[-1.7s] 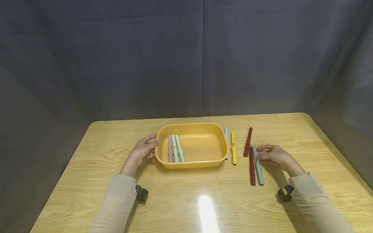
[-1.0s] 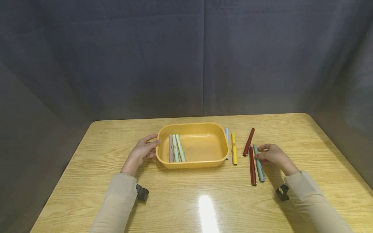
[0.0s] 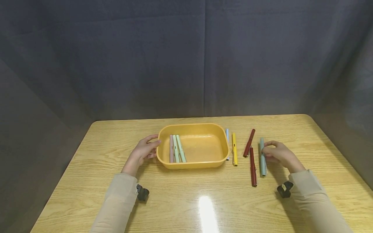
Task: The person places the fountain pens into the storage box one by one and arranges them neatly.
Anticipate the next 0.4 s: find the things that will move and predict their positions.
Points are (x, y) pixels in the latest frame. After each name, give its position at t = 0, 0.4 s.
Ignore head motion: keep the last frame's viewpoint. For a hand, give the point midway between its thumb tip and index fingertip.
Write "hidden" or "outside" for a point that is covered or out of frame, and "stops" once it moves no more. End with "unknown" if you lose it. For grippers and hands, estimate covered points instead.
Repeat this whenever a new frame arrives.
gray-blue fountain pen: (263, 157) (263, 145)
right hand: (260, 146) (261, 135)

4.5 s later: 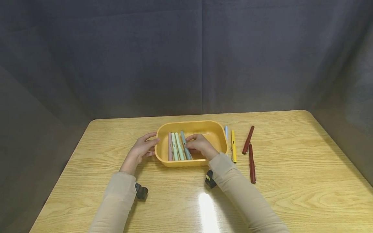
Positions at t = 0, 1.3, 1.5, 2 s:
right hand: (186, 142) (186, 143) (186, 142) (191, 136)

